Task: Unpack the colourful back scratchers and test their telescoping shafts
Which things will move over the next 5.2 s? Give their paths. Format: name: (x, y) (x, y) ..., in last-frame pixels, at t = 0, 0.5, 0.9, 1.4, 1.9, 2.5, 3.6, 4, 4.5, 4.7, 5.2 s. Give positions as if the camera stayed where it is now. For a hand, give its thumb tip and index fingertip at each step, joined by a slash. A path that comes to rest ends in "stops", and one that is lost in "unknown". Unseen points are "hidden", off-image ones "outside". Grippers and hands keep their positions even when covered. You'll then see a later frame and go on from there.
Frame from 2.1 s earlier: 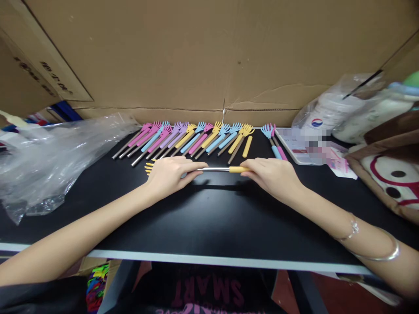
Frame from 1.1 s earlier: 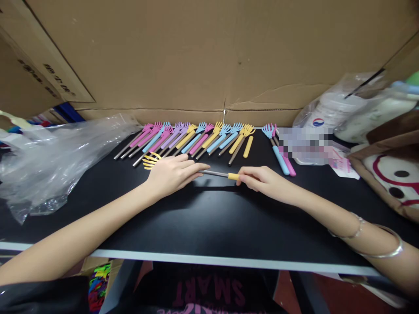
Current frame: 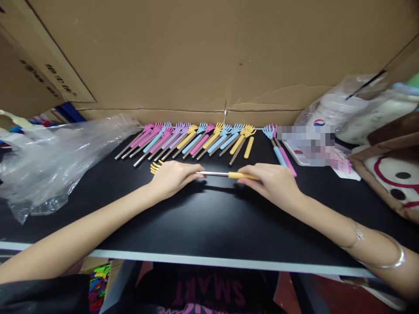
yellow telescoping back scratcher: (209, 174) (210, 174) (211, 174) (210, 170) (212, 170) (216, 166) (215, 167) stops
left hand: (204, 174)/(201, 174) (204, 174)/(201, 176) (205, 176)/(206, 176) (205, 171)/(206, 166) (209, 169)/(209, 164) (212, 166)/(207, 173) (212, 168)/(212, 162) (211, 169)/(204, 170) (211, 171)/(203, 177) (212, 172)/(207, 176) (213, 170)/(209, 167)
right hand: (239, 178)/(239, 176) (240, 179)/(239, 173) (239, 177)/(239, 172) (239, 174)/(235, 169) (240, 175)/(238, 184) (246, 169)/(245, 166) (243, 170)/(241, 171) (244, 172)/(244, 171) stops

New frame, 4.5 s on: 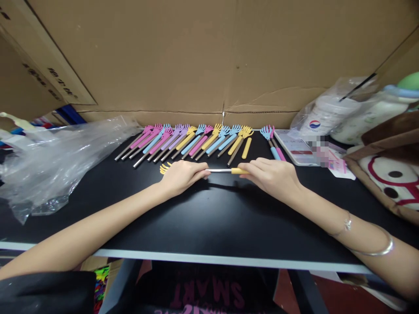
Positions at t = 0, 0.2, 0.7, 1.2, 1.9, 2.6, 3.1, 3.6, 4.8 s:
left hand: (210, 171)/(202, 178) (210, 172)/(206, 176) (211, 171)/(208, 168) (211, 174)/(208, 168) (210, 173)/(205, 170) (204, 165)/(205, 164) (205, 168)/(210, 163) (204, 168)/(212, 165) (210, 177)/(211, 178)
right hand: (240, 172)/(242, 169) (240, 173)/(243, 170) (240, 174)/(242, 172) (239, 176)/(242, 185) (237, 176)/(245, 180) (246, 165)/(251, 164) (244, 168)/(250, 171) (242, 171)/(245, 177) (240, 174)/(240, 170)

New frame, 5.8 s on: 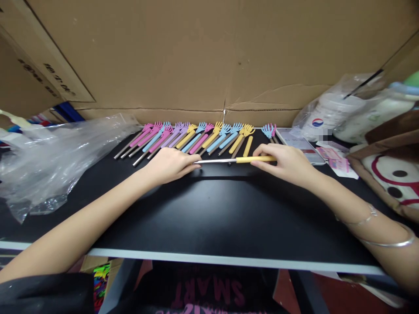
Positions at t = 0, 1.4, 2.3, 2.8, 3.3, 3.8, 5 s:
left hand: (199, 166)/(192, 163) (198, 163)/(199, 160) (199, 164)/(199, 161) (199, 163)/(198, 161) (200, 164)/(198, 161) (203, 167)/(199, 163) (205, 169)/(203, 166)
right hand: (253, 161)/(257, 160) (247, 166)/(251, 169) (246, 167)/(249, 170) (247, 167)/(251, 170) (244, 170)/(248, 183) (245, 167)/(248, 180) (245, 170)/(248, 166)

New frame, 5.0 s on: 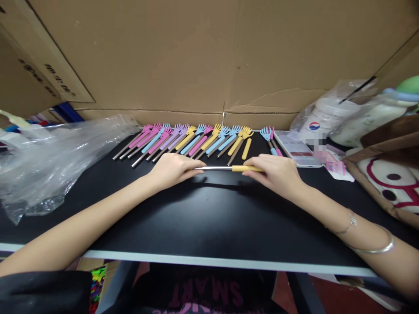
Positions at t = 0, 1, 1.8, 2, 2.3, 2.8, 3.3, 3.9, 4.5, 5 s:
left hand: (204, 171)/(202, 168) (205, 168)/(203, 166) (208, 178)/(208, 176) (209, 180)/(209, 179) (206, 175)/(207, 171) (206, 173)/(204, 168) (208, 175)/(203, 169) (209, 179)/(207, 179) (203, 172)/(204, 168) (200, 170)/(198, 170)
right hand: (244, 171)/(247, 168) (240, 173)/(242, 181) (241, 174)/(247, 170) (242, 175)/(247, 170) (242, 175)/(245, 171) (239, 176)/(238, 185) (238, 176)/(240, 182) (239, 178)/(246, 173) (244, 172)/(246, 169) (245, 169)/(250, 174)

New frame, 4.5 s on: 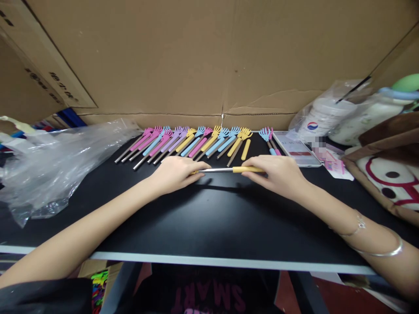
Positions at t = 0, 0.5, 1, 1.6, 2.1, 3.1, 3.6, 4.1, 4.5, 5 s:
left hand: (203, 173)/(204, 169) (200, 171)/(199, 172) (202, 172)/(202, 169) (204, 172)/(201, 170) (204, 172)/(204, 171) (206, 175)/(208, 177) (204, 171)/(204, 168) (206, 169)/(207, 167) (206, 173)/(209, 170) (205, 176)/(210, 172)
right hand: (244, 172)/(245, 170) (245, 170)/(250, 174) (246, 170)/(248, 178) (243, 173)/(247, 183) (243, 170)/(247, 171) (244, 169)/(248, 165) (243, 168)/(245, 170) (240, 171)/(242, 175) (240, 172)/(245, 174) (242, 171)/(245, 171)

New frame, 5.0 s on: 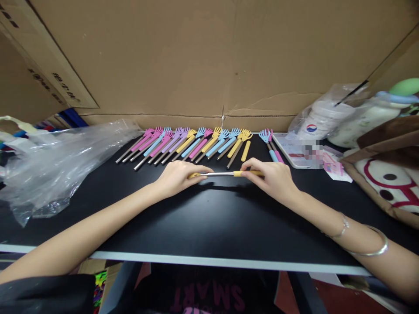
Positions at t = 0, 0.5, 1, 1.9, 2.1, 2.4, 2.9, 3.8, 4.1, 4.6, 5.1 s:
left hand: (205, 177)/(210, 172) (209, 180)/(212, 176) (200, 176)/(205, 172) (198, 180)/(199, 176) stops
right hand: (241, 172)/(244, 172) (244, 171)/(244, 172) (247, 172)/(247, 171) (245, 179)/(249, 179) stops

